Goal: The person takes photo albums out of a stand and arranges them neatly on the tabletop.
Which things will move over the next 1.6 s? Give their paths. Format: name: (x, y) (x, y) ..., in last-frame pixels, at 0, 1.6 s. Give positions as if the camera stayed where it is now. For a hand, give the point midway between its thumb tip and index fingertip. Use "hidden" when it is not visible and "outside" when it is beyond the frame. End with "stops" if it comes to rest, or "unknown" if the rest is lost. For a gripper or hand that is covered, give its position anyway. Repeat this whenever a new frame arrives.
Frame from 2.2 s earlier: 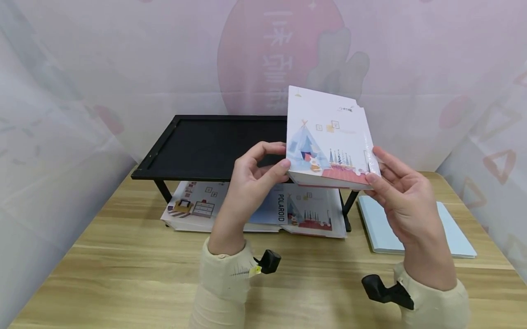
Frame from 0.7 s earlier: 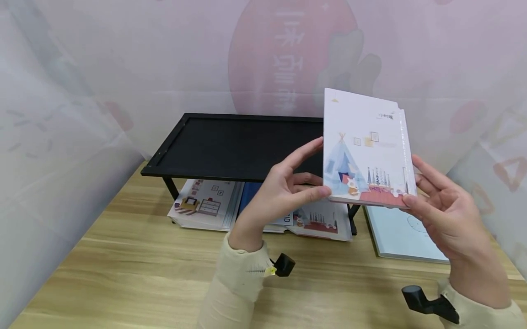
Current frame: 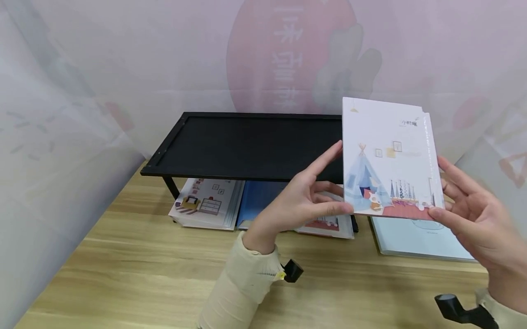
white photo album with tent picture: (390, 159) (429, 219)
left hand: (337, 175) (382, 226)
right hand: (423, 185) (467, 226)

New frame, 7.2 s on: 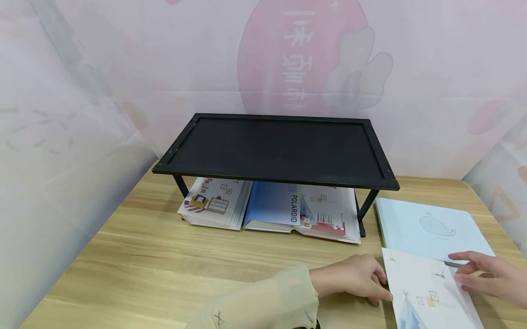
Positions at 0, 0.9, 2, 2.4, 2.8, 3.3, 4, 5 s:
white photo album with tent picture: (428, 294) (411, 291) stops
left hand: (381, 290) (322, 233) (282, 226) (288, 232) (293, 233) (294, 234) (297, 237) (294, 234)
right hand: (443, 265) (392, 236) (347, 232) (345, 235) (344, 235) (345, 234) (345, 230) (351, 235)

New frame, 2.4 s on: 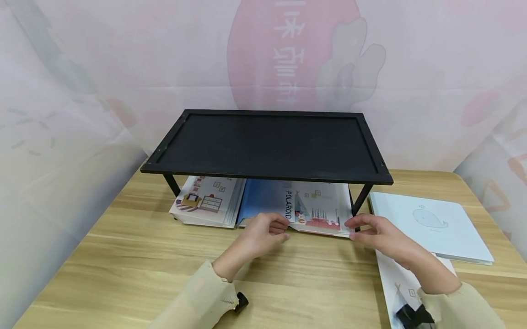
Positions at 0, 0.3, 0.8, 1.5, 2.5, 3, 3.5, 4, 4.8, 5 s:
white photo album with tent picture: (321, 207) (321, 207) (321, 207) (323, 206) (324, 212) (325, 213) (327, 213) (327, 214) (329, 215) (330, 218)
left hand: (283, 230) (288, 231) (289, 231) (292, 235) (288, 231) (288, 233) (290, 234) (290, 237) (291, 241) (291, 243)
right hand: (340, 231) (339, 232) (340, 230) (340, 226) (345, 231) (345, 230) (346, 231) (348, 233) (351, 239) (351, 242)

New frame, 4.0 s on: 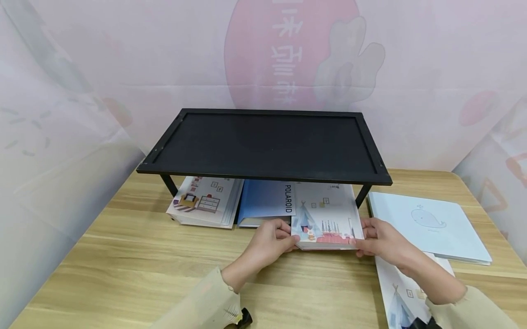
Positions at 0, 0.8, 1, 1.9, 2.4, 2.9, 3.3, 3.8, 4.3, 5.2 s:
white photo album with tent picture: (325, 215) (327, 216) (328, 219) (327, 238) (327, 249) (326, 260) (325, 269) (330, 274) (333, 273) (334, 277)
left hand: (289, 237) (290, 241) (289, 244) (287, 266) (285, 279) (282, 293) (281, 305) (285, 312) (290, 309) (291, 316)
right hand: (346, 233) (349, 239) (350, 243) (352, 267) (351, 282) (350, 295) (352, 305) unknown

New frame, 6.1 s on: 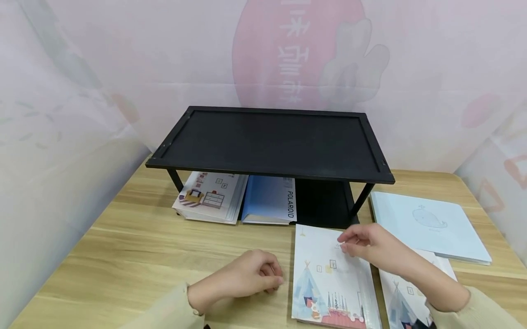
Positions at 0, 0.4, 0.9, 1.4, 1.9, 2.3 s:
left hand: (276, 280) (244, 233) (234, 208) (238, 206) (242, 209) (241, 210)
right hand: (331, 246) (315, 225) (298, 211) (288, 211) (284, 215) (285, 215)

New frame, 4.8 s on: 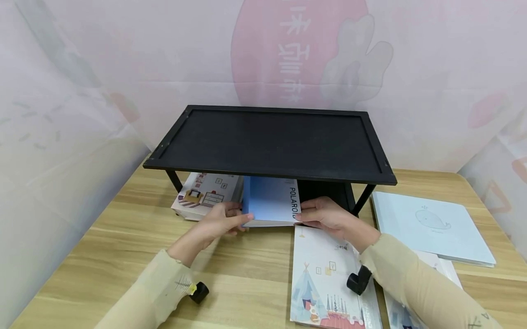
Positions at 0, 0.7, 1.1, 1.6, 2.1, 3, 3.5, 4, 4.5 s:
blue Polaroid photo album: (271, 199) (266, 199) (263, 204) (264, 212) (263, 221) (261, 235) (260, 244) (258, 251) (255, 258)
left hand: (239, 209) (233, 210) (230, 216) (228, 228) (226, 235) (225, 249) (222, 258) (218, 265) (217, 272)
right hand: (288, 212) (284, 215) (281, 222) (279, 235) (279, 246) (277, 261) (275, 270) (273, 280) (270, 284)

